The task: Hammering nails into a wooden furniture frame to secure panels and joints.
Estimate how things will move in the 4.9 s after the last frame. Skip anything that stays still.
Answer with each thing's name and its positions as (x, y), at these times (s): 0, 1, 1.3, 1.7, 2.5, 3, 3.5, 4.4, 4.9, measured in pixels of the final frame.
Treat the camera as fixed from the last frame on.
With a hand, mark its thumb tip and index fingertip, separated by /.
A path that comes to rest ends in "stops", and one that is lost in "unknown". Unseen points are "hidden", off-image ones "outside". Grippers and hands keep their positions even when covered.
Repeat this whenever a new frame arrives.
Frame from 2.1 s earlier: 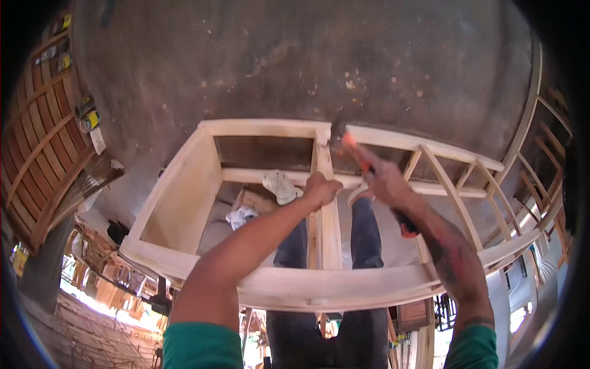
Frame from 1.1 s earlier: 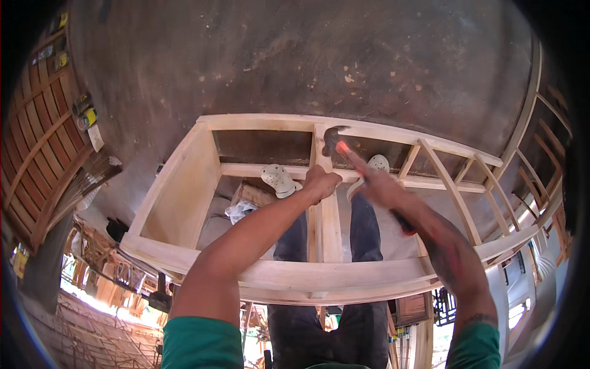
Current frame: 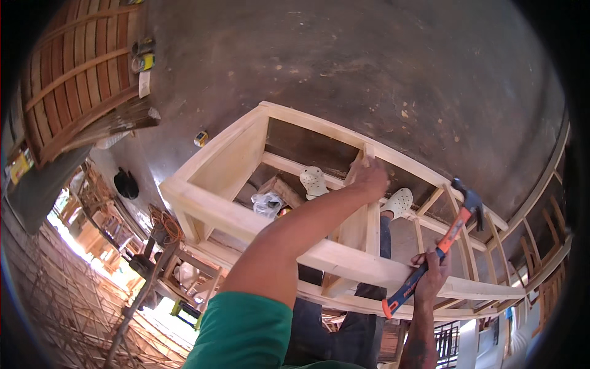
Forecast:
orange and blue claw hammer: (440, 251) (484, 244) (481, 248) (472, 264) (438, 250) (441, 189) (399, 169) (405, 165) (412, 164)
left hand: (387, 182)/(375, 164) (278, 226)/(277, 224) (279, 191)/(278, 189) (274, 193)/(275, 195) (264, 282)/(274, 278) (368, 137)/(368, 137) (368, 144)/(369, 147) (369, 149)/(369, 150) (370, 150)/(367, 148)
right hand: (435, 245)/(438, 235) (481, 237)/(488, 217) (481, 245)/(486, 224) (468, 266)/(480, 244) (423, 253)/(435, 238) (438, 193)/(439, 190) (398, 172)/(400, 156) (404, 161)/(401, 140) (409, 162)/(411, 143)

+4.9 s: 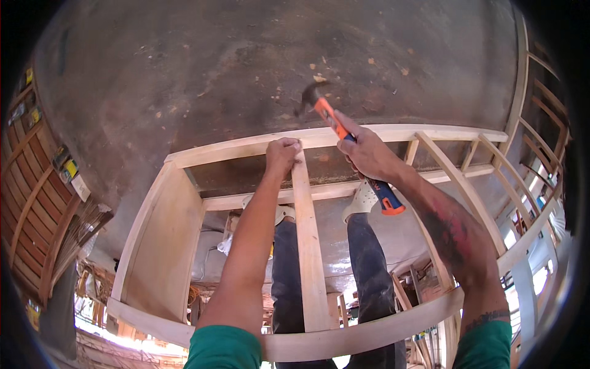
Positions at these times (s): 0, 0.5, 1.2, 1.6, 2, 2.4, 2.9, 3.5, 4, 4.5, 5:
orange and blue claw hammer: (352, 143) (334, 190) (343, 174) (329, 190) (360, 149) (343, 109) (368, 45) (381, 53) (397, 30) (363, 63) (337, 108)
left hand: (301, 144)/(298, 142) (305, 174)/(298, 174) (306, 176)/(294, 172) (304, 173)/(293, 170) (308, 172)/(297, 168) (314, 173)/(305, 170) stops
right hand: (346, 143)/(339, 114) (327, 181)/(327, 163) (334, 162)/(337, 144) (319, 181)/(314, 177) (355, 148)/(351, 114) (338, 116)/(331, 74) (359, 51)/(360, 12) (369, 67)/(372, 27) (384, 40)/outside (354, 69)/(351, 23) (337, 115)/(328, 69)

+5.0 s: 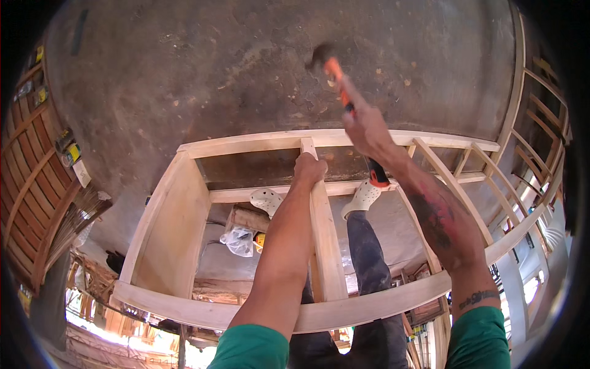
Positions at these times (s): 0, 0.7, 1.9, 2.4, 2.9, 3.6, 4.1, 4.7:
orange and blue claw hammer: (351, 111) (352, 124) (474, 238) (470, 230) (424, 222) hidden hidden (424, 306)
long wooden furniture frame: (373, 221) (373, 221) (399, 255) (396, 256) (358, 245) (352, 235) (347, 223) (356, 219)
left hand: (322, 166)/(312, 163) (323, 168)/(310, 165) (266, 286)/(253, 270) (268, 279)/(249, 265) (262, 279)/(239, 261) (265, 275)/(244, 253) (274, 278)/(253, 253) (283, 272)/(268, 247)
right hand: (351, 116)/(346, 76) (347, 144)/(346, 104) (463, 250)/(464, 242) (471, 230)/(469, 226) (476, 185)/(472, 189) (492, 226)/(481, 223) (492, 219)/(481, 216) (461, 299)/(451, 295)

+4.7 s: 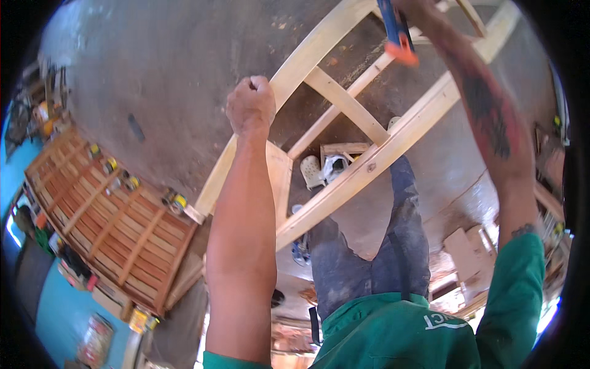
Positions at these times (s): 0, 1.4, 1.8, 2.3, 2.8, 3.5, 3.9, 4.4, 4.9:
orange and blue claw hammer: (392, 14) (373, 214) (359, 222) (362, 223) (354, 218) (406, 151) (414, 139) (394, 164) (365, 226)
long wooden furniture frame: (369, 69) (311, 31) (344, 31) stops
left hand: (253, 79)/(254, 85) (218, 76)/(198, 69) (368, 174)/(368, 170) (350, 159)/(353, 157) (400, 203)/(402, 194) (350, 93)/(353, 88) (356, 94)/(352, 89) (356, 95)/(354, 89) (370, 95)/(366, 87)
right hand: outside (370, 209)/(369, 214) (361, 215)/(357, 218) (361, 218)/(359, 221) (353, 212)/(351, 217) (404, 154)/(404, 138) (411, 146)/(404, 146) (391, 164)/(389, 159) (360, 220)/(362, 221)

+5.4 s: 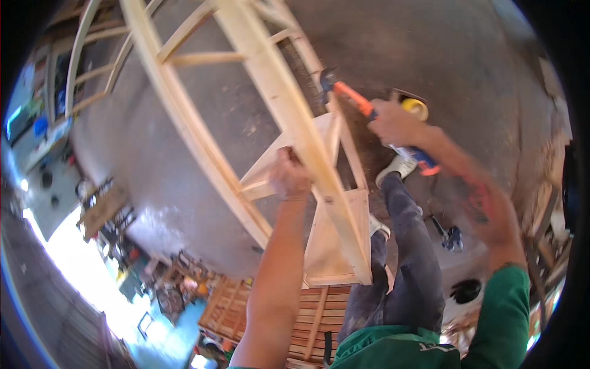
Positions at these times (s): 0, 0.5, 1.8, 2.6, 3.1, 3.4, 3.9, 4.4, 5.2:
orange and blue claw hammer: (376, 115) (366, 118) (386, 215) (421, 202) (425, 214) (387, 236) (384, 220) (378, 221) (382, 226)
long wooden furniture frame: (258, 106) (258, 106) (258, 106) (258, 106) (258, 106) (258, 106) (278, 89) (277, 75) (285, 82)
left hand: (294, 152)/(293, 150) (304, 154)/(303, 152) (305, 154)/(301, 149) (290, 154)/(286, 152) (294, 154)/(290, 153) (295, 146)/(292, 142) (273, 137)/(279, 132) (230, 166)/(234, 164) (234, 178)/(237, 174)
right hand: (374, 125)/(374, 113) (364, 127)/(367, 121) (378, 211)/(381, 211) (413, 201)/(415, 206) (418, 214)/(420, 218) (385, 229)/(380, 228) (378, 218)/(380, 213) stops

